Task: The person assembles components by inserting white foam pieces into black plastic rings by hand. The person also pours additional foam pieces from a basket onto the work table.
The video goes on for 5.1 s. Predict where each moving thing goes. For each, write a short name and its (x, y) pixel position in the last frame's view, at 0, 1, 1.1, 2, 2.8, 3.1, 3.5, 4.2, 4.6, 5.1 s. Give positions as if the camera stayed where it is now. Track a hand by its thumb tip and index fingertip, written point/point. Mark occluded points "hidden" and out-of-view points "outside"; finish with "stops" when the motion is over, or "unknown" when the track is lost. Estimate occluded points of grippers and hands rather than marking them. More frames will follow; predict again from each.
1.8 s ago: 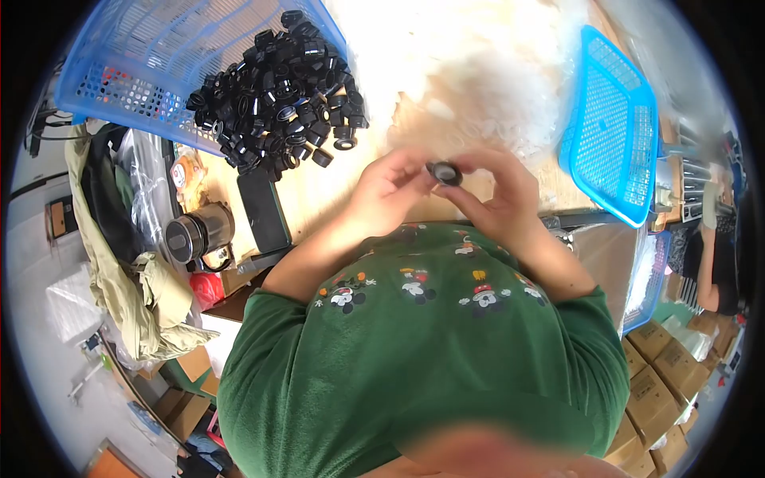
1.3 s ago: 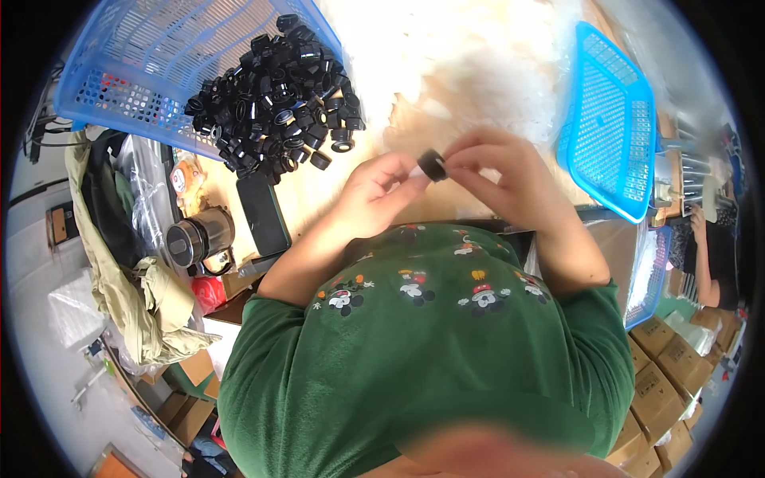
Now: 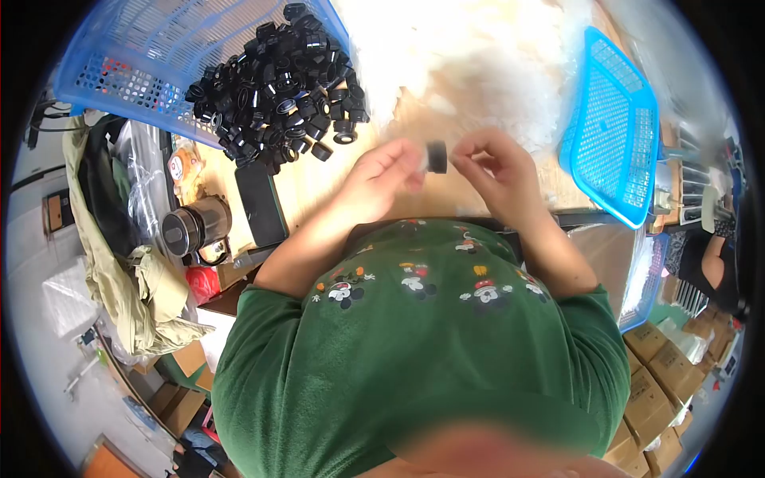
black plastic ring: (436, 157) (444, 156) (436, 153) (440, 169) (473, 192) (460, 201) (477, 199) (471, 209) (453, 179) (421, 155)
white foam piece: (422, 159) (428, 159) (423, 159) (445, 169) (456, 188) (455, 189) (454, 189) (452, 202) (455, 179) (421, 156)
left hand: (415, 154)/(425, 164) (415, 161)/(424, 163) (412, 160)/(420, 159) (422, 177)/(427, 163) (428, 191)/(442, 173) (424, 190)/(436, 183) (426, 178)/(434, 164) (433, 194)/(433, 187) (440, 197)/(449, 156) (417, 173)/(418, 135)
right hand: (457, 161)/(458, 152) (460, 162)/(458, 153) (453, 174)/(459, 157) (445, 183)/(450, 170) (471, 193)/(477, 192) (464, 203)/(467, 194) (480, 202)/(484, 196) (475, 213)/(479, 202) (465, 191)/(463, 174) (496, 184)/(490, 178)

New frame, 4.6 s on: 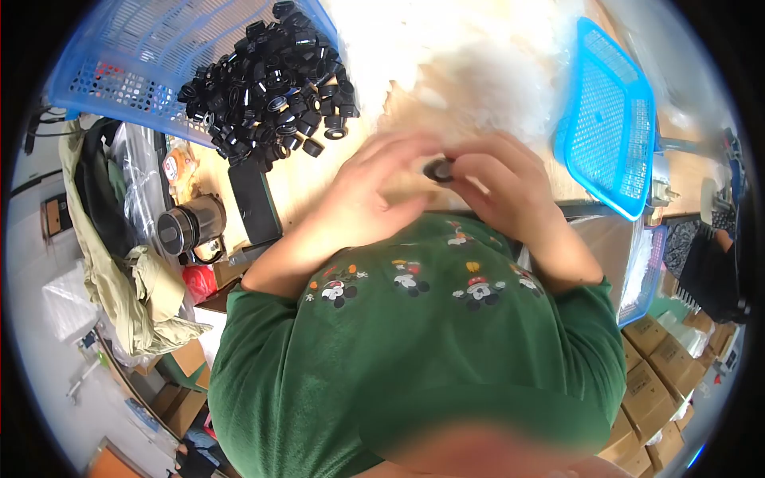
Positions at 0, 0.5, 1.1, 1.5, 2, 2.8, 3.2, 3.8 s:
black plastic ring: (440, 170) (409, 148) (430, 156) (437, 160) (441, 160) (417, 148) (444, 168) (448, 199)
white foam piece: (442, 170) (409, 149) (429, 156) (437, 160) (429, 155) (417, 148) hidden hidden
left hand: (428, 189)/(435, 147) (405, 165)/(406, 127) (422, 171)/(425, 143) (420, 170)/(429, 143) (426, 169)/(436, 142) (413, 165)/(410, 139) (428, 179)/(441, 153) (445, 213)/(460, 190)
right hand: (453, 182)/(449, 164) (488, 175)/(482, 170) (466, 184)/(481, 175) (450, 175)/(456, 168) (443, 176)/(453, 159) (485, 115)/(482, 106) (446, 171)/(453, 151) (447, 200)/(451, 178)

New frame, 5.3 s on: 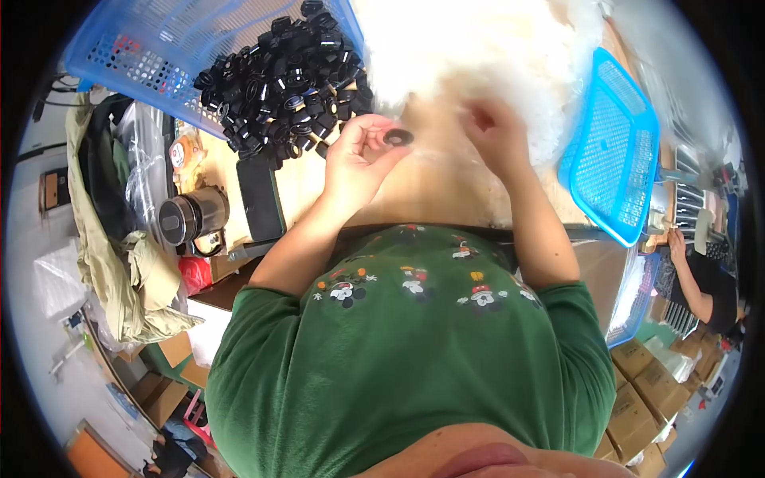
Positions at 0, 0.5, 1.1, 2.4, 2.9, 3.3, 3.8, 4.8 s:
black plastic ring: (398, 137) (429, 149) (432, 155) (453, 139) (457, 142) (468, 147) (456, 163) (440, 177)
white foam piece: hidden (444, 149) (439, 152) (469, 132) (443, 148) (459, 159) (456, 163) (439, 177)
left hand: (406, 153)/(392, 128) (430, 163)/(423, 137) (436, 167)/(427, 144) (437, 151)/(435, 147) (445, 154)/(440, 155) (449, 181)/(445, 181) (434, 181)/(445, 139) (433, 191)/(439, 161)
right hand: (464, 119)/(466, 110) (461, 159)/(471, 155) (453, 161)/(463, 152) (465, 137)/(472, 134) (467, 141)/(466, 138) (478, 141)/(472, 141) (455, 177)/(471, 164) (464, 204)/(480, 180)

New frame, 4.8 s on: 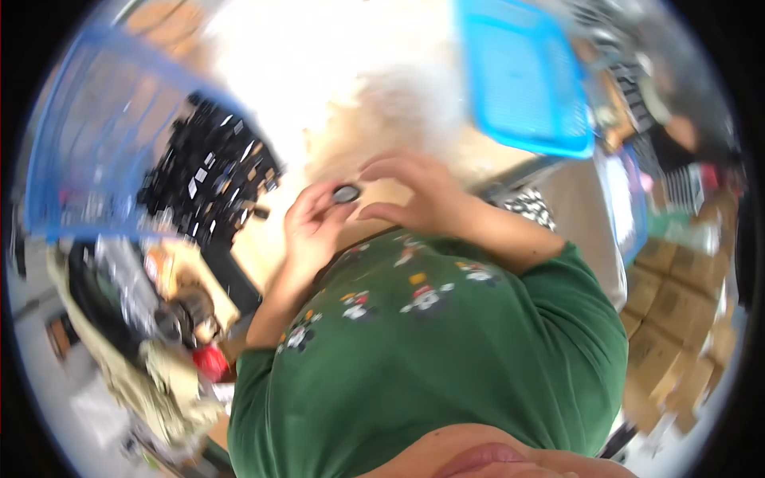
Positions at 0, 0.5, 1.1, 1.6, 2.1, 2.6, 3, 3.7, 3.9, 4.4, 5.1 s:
black plastic ring: (345, 194) (401, 184) (392, 156) (387, 150) (385, 147) (354, 93) (572, 31) (544, 52) (543, 47) (571, 41) (479, 68)
blue basket of white pieces: (626, 209) (626, 209) (621, 203) (644, 218) (629, 199) (567, 94) stops
handful of white pieces: hidden hidden hidden hidden hidden hidden hidden (535, 97) (539, 86) (570, 74) (629, 62)
white foam piece: (345, 194) (401, 184) (392, 156) (387, 150) (385, 148) (351, 91) hidden hidden hidden hidden hidden
left hand: (347, 208)/(337, 181) (401, 193)/(396, 172) (395, 169)/(386, 148) (392, 163)/(383, 142) (393, 158)/(380, 133) (356, 104)/(351, 75) (582, 44)/(568, 27) (560, 60)/(531, 47) (559, 53)/(533, 42) (589, 54)/(565, 35) (637, 54)/(606, 18)
right hand: (367, 208)/(366, 180) (626, 196)/(623, 196) (609, 206)/(599, 203) (638, 231)/(635, 228) (638, 273)/(633, 270) (579, 144)/(565, 142) (615, 122)/(631, 94) (540, 114)/(544, 56) (541, 100)/(546, 51) (563, 88)/(566, 48) (605, 66)/(603, 40)

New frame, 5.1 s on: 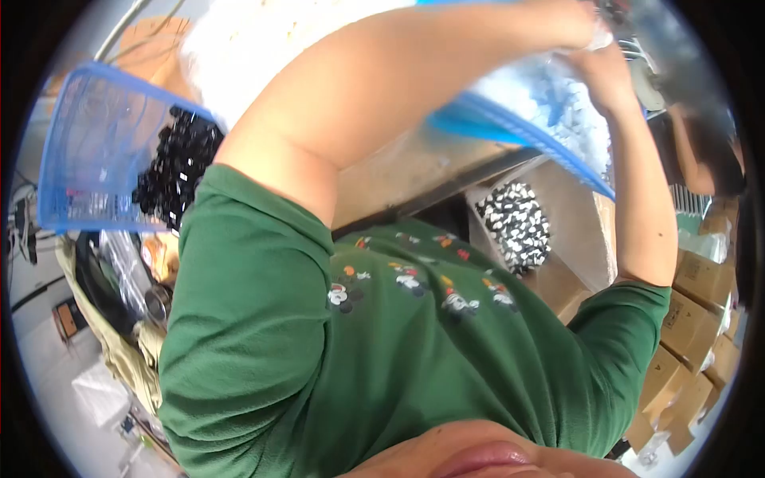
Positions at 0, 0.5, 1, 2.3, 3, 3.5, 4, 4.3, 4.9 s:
black plastic ring: (410, 61) (296, 130) (286, 201) (285, 154) (253, 152) (257, 169) (258, 196) (261, 185) (271, 183)
blue basket of white pieces: (544, 108) (544, 108) (544, 108) (636, 259) (624, 198) (606, 198) stops
handful of white pieces: (596, 36) (338, 156) (316, 203) stops
white foam piece: hidden hidden (286, 202) (285, 154) (253, 152) (257, 169) (259, 196) (261, 185) (271, 183)
left hand: (599, 22)/outside (308, 141)/(284, 125) (294, 210)/(279, 195) (295, 162)/(282, 144) (262, 160)/(246, 147) (265, 179)/(250, 164) (266, 213)/(251, 197) (266, 199)/(251, 184) (269, 195)/(258, 180)
right hand: (559, 40)/(557, 13) (317, 175)/(313, 122) (337, 209)/(303, 187) (637, 334)/(649, 329) (610, 211)/(614, 209) (626, 153)/(631, 147) (338, 160)/(334, 151) (322, 160)/(323, 156) (270, 180)/(262, 173)

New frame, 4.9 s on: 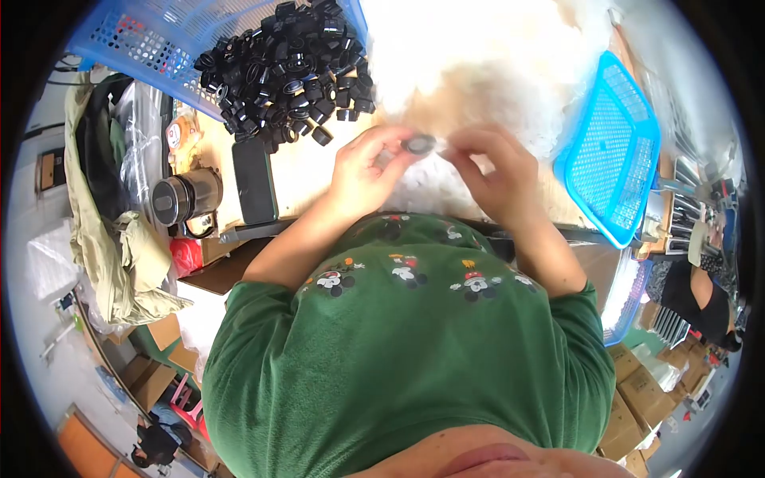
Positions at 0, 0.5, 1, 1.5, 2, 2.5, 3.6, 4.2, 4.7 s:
black plastic ring: (420, 145) (422, 151) (432, 152) (422, 146) (424, 146) (435, 159) (585, 165) hidden hidden
black plastic ring: (322, 136) (322, 136) (322, 136) (322, 136) (322, 136) (322, 136) (322, 136) (345, 131) (375, 125)
white foam piece: (420, 145) (423, 151) (422, 148) (422, 146) (424, 147) (434, 159) (570, 175) hidden hidden
left hand: (406, 154)/(407, 133) (413, 161)/(419, 137) (421, 163)/(427, 140) (416, 161)/(414, 137) (415, 165)/(415, 137) (424, 175)/(430, 142) (428, 179)/(429, 159) (353, 143)/(345, 120) (371, 137)/(369, 105)
right hand: (451, 153)/(454, 143) (438, 164)/(441, 153) (437, 181)/(442, 159) (461, 133)/(459, 129) (471, 145)/(470, 138) (463, 169)/(460, 158) (580, 179)/(593, 164) (503, 132)/(505, 126) (436, 84)/(444, 70)

